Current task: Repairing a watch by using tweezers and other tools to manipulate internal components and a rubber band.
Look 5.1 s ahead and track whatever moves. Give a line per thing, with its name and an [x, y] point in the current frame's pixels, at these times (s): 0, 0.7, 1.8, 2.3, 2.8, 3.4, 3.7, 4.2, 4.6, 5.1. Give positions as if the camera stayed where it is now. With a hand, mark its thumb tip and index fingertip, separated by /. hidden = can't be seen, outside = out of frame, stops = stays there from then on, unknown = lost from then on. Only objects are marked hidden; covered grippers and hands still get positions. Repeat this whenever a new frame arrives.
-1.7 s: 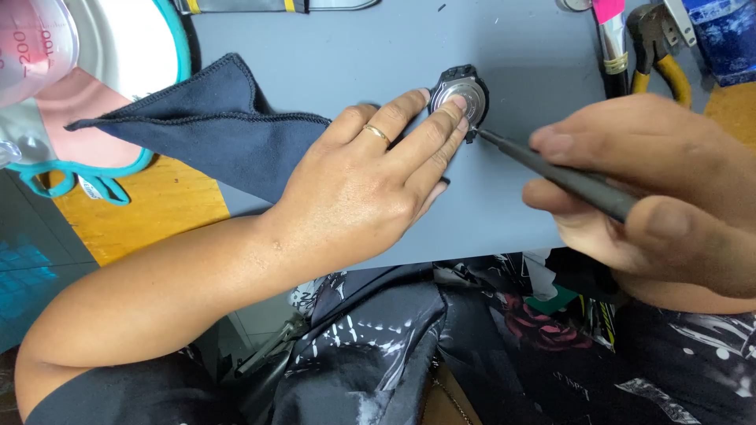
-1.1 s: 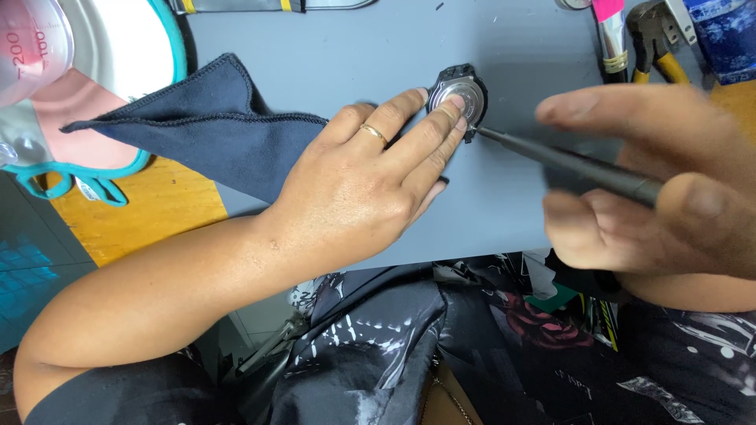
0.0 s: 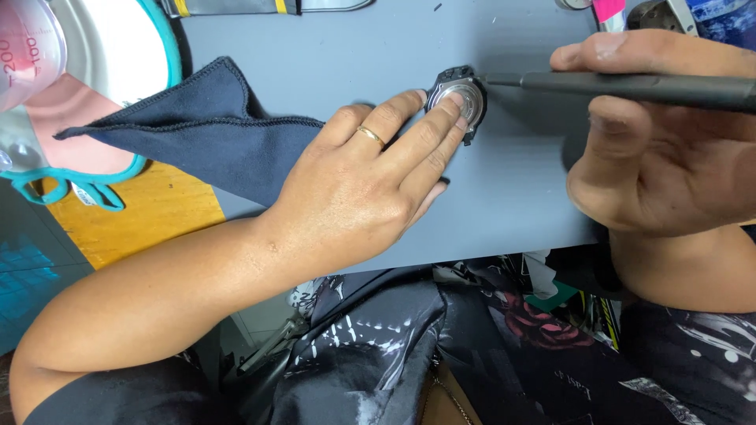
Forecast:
dark gray precision screwdriver: [638, 87] [629, 97] [628, 72] [534, 35] stops
metal tweezers: [684, 15] hidden hidden [675, 8] [606, 4] [548, 75] [536, 87] [525, 85] [519, 94] [520, 94]
left hand: [446, 174]/[460, 118] [444, 170]/[462, 115] [440, 173]/[457, 117] [440, 181]/[455, 123] [439, 179]/[454, 121] [438, 171]/[456, 112] [438, 167]/[454, 113] [435, 165]/[455, 121] [428, 162]/[454, 119] [424, 159]/[455, 118]
right hand: [617, 101]/[651, 50] [571, 120]/[597, 64] [675, 19]/[635, 38] outside [575, 16]/outside [489, 78]/[507, 57] [481, 82]/[496, 65] [482, 75]/[492, 66] [478, 82]/[487, 75] [479, 81]/[487, 76]

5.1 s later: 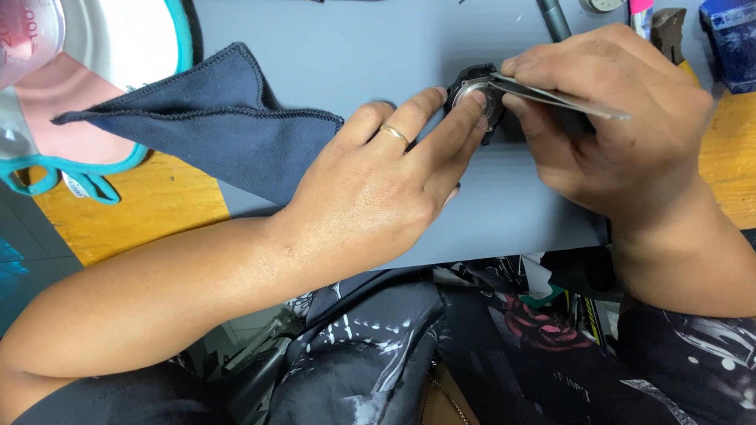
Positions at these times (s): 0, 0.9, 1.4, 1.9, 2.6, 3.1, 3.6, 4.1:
black watch case with steel back: [476, 102] [489, 109] [490, 127] [478, 115] [460, 109] [460, 118] stops
metal tweezers: [559, 97] [629, 17] [610, 25] [596, 20] [622, 142] [597, 159] [598, 151] [592, 162]
left hand: [449, 159]/[481, 118] [483, 142]/[486, 80] [492, 139]/[492, 101] [485, 131]/[491, 96] [462, 111]/[455, 106] [456, 117]/[455, 99] [463, 123]/[455, 102] [474, 125]/[452, 107]
right hand: [512, 82]/[519, 77] [606, 38]/[635, 50] [605, 43]/[626, 52] [598, 51]/[613, 19] [541, 131]/[604, 103] [519, 137]/[558, 122] [514, 124]/[552, 112] [516, 129]/[559, 125]

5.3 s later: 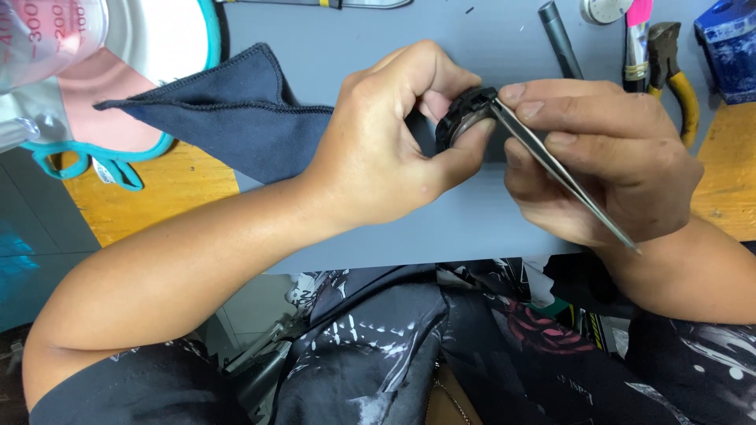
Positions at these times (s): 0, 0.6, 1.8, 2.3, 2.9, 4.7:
metal tweezers: [565, 176] [575, 185] [603, 198] [552, 200] [535, 202] [665, 47]
left hand: [484, 125]/[448, 116] [487, 131]/[473, 115] [487, 119]/[476, 104] [478, 126]/[482, 108] [480, 131]/[481, 110] [490, 116]/[483, 96]
right hand: [509, 144]/[560, 143] [519, 149]/[566, 153] [533, 158]/[567, 166] [500, 163]/[545, 167] [492, 161]/[540, 170] [649, 59]/[660, 33]

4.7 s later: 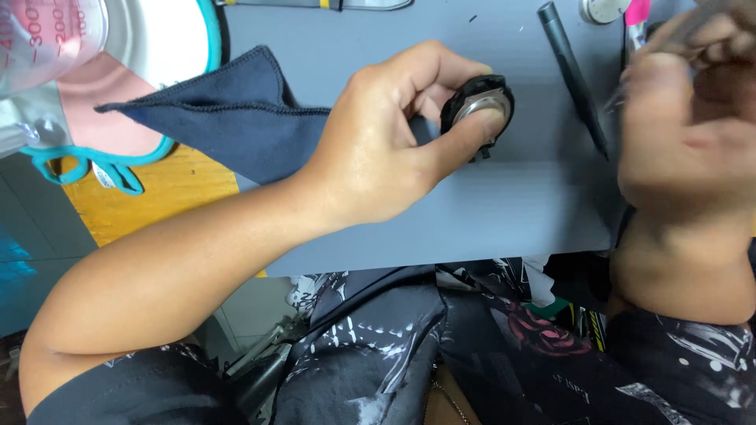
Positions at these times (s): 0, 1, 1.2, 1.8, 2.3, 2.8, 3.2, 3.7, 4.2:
black watch case with steel back: [477, 113] [479, 123] [480, 115] [480, 114] [475, 109] [468, 104] [472, 102] [472, 102] [466, 101]
dark gray precision screwdriver: [576, 85] [704, 29] [682, 135] [647, 154] [634, 173] [623, 171] [629, 158] stops
metal tweezers: [667, 50] [522, 86] stops
left hand: [495, 119]/[487, 99] [495, 125]/[463, 122] [495, 116]/[469, 112] [497, 118]/[465, 117] [489, 117]/[478, 104] [478, 112]/[454, 113] [479, 111]/[459, 111] [481, 111]/[471, 107] [473, 111]/[464, 107]
right hand: [650, 61]/[661, 36] [695, 40]/[685, 15] [729, 148]/[695, 100] [617, 173]/[677, 133] [578, 178]/[593, 125] [634, 176]/[710, 185] [635, 175]/[687, 140] [703, 207]/[707, 165] [667, 223]/[715, 130]

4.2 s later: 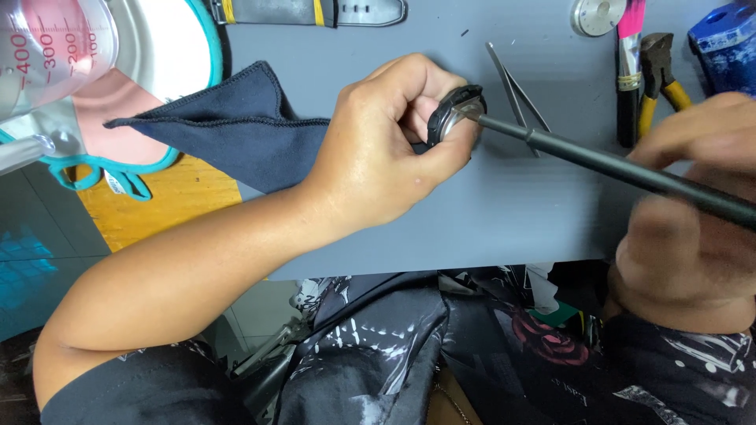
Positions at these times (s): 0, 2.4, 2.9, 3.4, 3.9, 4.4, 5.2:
black watch case with steel back: [456, 117] [475, 120] [477, 128] [474, 131] [467, 135] [467, 139] [470, 117]
dark gray precision screwdriver: [614, 166] [562, 51] stops
left hand: [463, 126]/[453, 124] [484, 131]/[487, 108] [484, 135]/[488, 113] [481, 143]/[488, 121] [474, 146]/[483, 121] [474, 150]/[482, 129] [480, 132]/[479, 119]

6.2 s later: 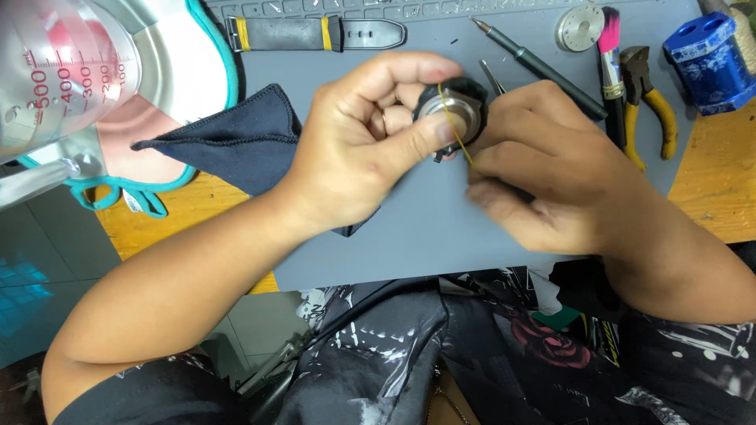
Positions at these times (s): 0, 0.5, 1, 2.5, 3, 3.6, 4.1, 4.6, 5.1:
black watch case with steel back: [451, 114] [451, 128] [433, 82] [420, 83] [433, 141] [476, 208] [449, 151] [434, 105] [446, 160]
yellow rubber band: [455, 128] [455, 128] [447, 138] [418, 110] [421, 140] [477, 204] [455, 172] [431, 117] [438, 159]
left hand: [450, 126]/[453, 74] [456, 141]/[456, 87] [426, 98]/[430, 40] [399, 80]/[413, 21] [409, 135]/[435, 89] [465, 208]/[490, 175] [456, 152]/[464, 122] [419, 96]/[431, 63] [429, 146]/[465, 116]
right hand: [464, 187]/[481, 179] [471, 159]/[461, 168] [457, 201]/[488, 206] [444, 172]/[446, 186] [467, 168]/[492, 201] [580, 127]/[558, 163] [513, 201]/[472, 143] [455, 205]/[440, 169] [458, 190]/[464, 159]

